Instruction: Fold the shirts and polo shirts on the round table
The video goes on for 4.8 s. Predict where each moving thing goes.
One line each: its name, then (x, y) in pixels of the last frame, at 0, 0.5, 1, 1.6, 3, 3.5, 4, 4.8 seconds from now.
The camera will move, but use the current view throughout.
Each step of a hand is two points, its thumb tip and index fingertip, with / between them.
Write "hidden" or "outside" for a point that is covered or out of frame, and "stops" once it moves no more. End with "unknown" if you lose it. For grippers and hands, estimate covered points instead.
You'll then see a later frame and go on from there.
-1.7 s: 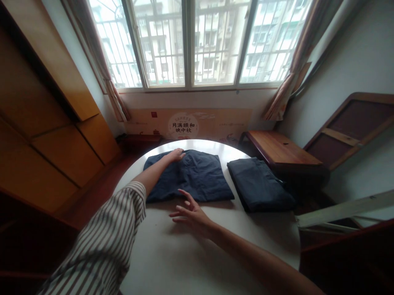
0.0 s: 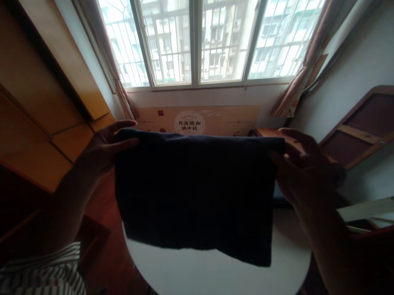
navy blue shirt: (196, 195) (198, 188) stops
left hand: (135, 144)/(130, 123) (167, 167)/(166, 166) (171, 201)/(172, 205) (194, 183)/(196, 173) (189, 168)/(194, 166) (180, 178)/(180, 168) (180, 168)/(182, 163) (173, 163)/(170, 166)
right hand: (269, 154)/(281, 132) (222, 184)/(230, 169) (228, 192)/(226, 179) (213, 168)/(214, 162) (170, 234)/(161, 212) (205, 176)/(207, 169) (190, 186)/(191, 174) (184, 234)/(182, 205)

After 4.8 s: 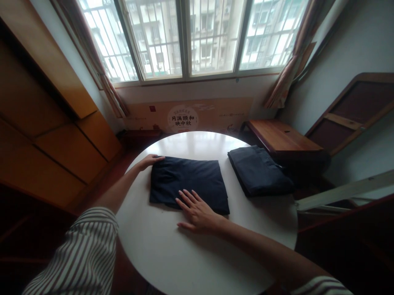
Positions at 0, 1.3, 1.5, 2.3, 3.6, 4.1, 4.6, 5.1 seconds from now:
navy blue shirt: (188, 183) (210, 183) (209, 183) (207, 186) (207, 141) (204, 195) (206, 196) (206, 199)
left hand: (165, 159)/(162, 162) (206, 192)/(206, 176) (213, 200)/(210, 182) (186, 197)/(185, 197) (191, 151)/(192, 144) (181, 178)/(189, 176) (195, 171)/(194, 172) (197, 174)/(199, 171)
right hand: (178, 228)/(175, 200) (216, 167)/(215, 163) (216, 167)/(223, 158) (192, 159)/(195, 158) (218, 150)/(213, 138) (214, 190)/(215, 188) (214, 183)/(218, 190) (195, 174)/(197, 167)

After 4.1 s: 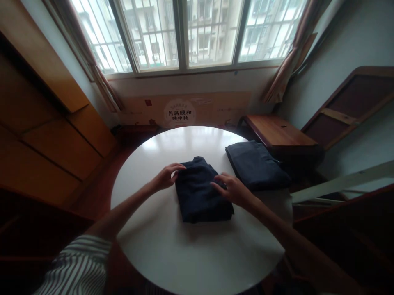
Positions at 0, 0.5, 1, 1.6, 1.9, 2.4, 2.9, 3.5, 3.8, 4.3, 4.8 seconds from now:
left hand: (178, 174)/(186, 172) (193, 167)/(191, 168) (194, 170)/(196, 167) (187, 167)/(186, 170) (187, 166)/(184, 170) (187, 166)/(186, 171) (191, 169)/(187, 174) (217, 171)/(204, 174) (213, 163)/(207, 166) (187, 172)/(187, 170) (191, 169)/(189, 175)
right hand: (212, 186)/(213, 184) (212, 178)/(216, 185) (193, 170)/(195, 163) (197, 163)/(199, 169) (199, 162)/(204, 172) (193, 172)/(192, 161) (191, 246)/(177, 212) (188, 242)/(176, 217) (187, 236)/(177, 214) (201, 178)/(202, 168) (201, 178)/(202, 168)

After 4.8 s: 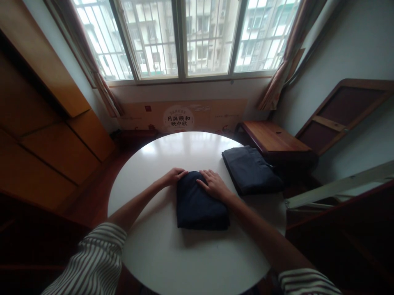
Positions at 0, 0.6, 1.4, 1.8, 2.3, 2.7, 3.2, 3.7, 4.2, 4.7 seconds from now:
navy blue shirt: (201, 202) (200, 202) (197, 200) (200, 212) (211, 196) (249, 167) (254, 167) (248, 168) (255, 166) (255, 166)
left hand: (188, 173)/(186, 178) (198, 184)/(192, 184) (220, 233)/(213, 233) (206, 194)/(202, 187) (208, 171)/(206, 178) (251, 142)/(240, 152) (259, 165)/(252, 157) (266, 202)/(271, 187) (185, 172)/(186, 171) (186, 194)/(186, 171)
right hand: (198, 181)/(199, 172) (193, 245)/(185, 205) (223, 223)/(210, 210) (226, 227)/(208, 210) (238, 203)/(217, 198) (277, 176)/(255, 166) (256, 155)/(247, 149) (234, 149)/(235, 148) (202, 175)/(199, 174) (198, 195)/(200, 170)

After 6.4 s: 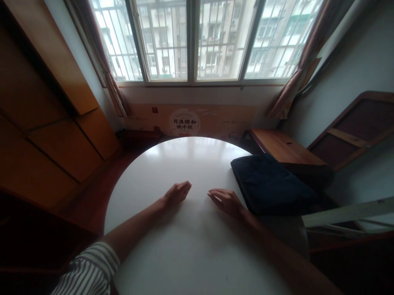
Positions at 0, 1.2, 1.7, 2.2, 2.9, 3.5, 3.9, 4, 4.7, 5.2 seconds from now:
navy blue shirt: (273, 184) (187, 195) (191, 184) (182, 233) stops
slate grey shirt: hidden (268, 187) (268, 187) (269, 186) (185, 216) (169, 169) (164, 174) (164, 174) (164, 174) hidden
black shirt: hidden hidden hidden hidden (273, 190) (265, 183) (255, 178) (231, 183) (200, 166) (160, 172)
black shirt: hidden hidden hidden hidden hidden hidden (304, 211) (304, 211) (304, 211) (275, 189)
left hand: (190, 187)/(189, 191) (162, 163)/(160, 171) (182, 158)/(178, 158) (188, 218)/(185, 214) (194, 198)/(191, 188) (156, 134)/(152, 134) (187, 198)/(185, 196) (189, 194)/(188, 193) (181, 135)/(182, 141) (187, 196)/(179, 200)

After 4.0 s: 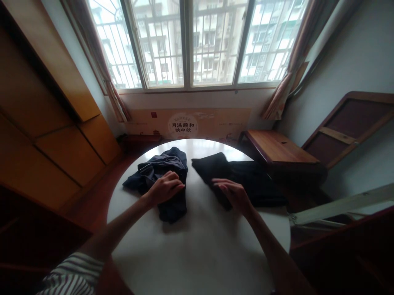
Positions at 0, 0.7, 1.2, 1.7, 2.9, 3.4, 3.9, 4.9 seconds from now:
black shirt: (219, 176) (192, 163) (157, 170) (157, 170) hidden hidden hidden hidden
black shirt: (263, 188) (263, 188) (253, 179) (216, 203) (165, 178) (173, 194) (180, 202) (176, 198)
left hand: (183, 188)/(182, 188) (175, 136)/(176, 141) (181, 190)/(175, 194) (206, 197)/(210, 191) (154, 162)/(152, 162) unknown
right hand: (221, 185)/(216, 186) (238, 173)/(235, 179) (239, 181)/(238, 186) (220, 185)/(228, 196) (195, 212)/(194, 186) (194, 207)/(195, 186) (197, 218)/(190, 188) (189, 165)/(186, 167)

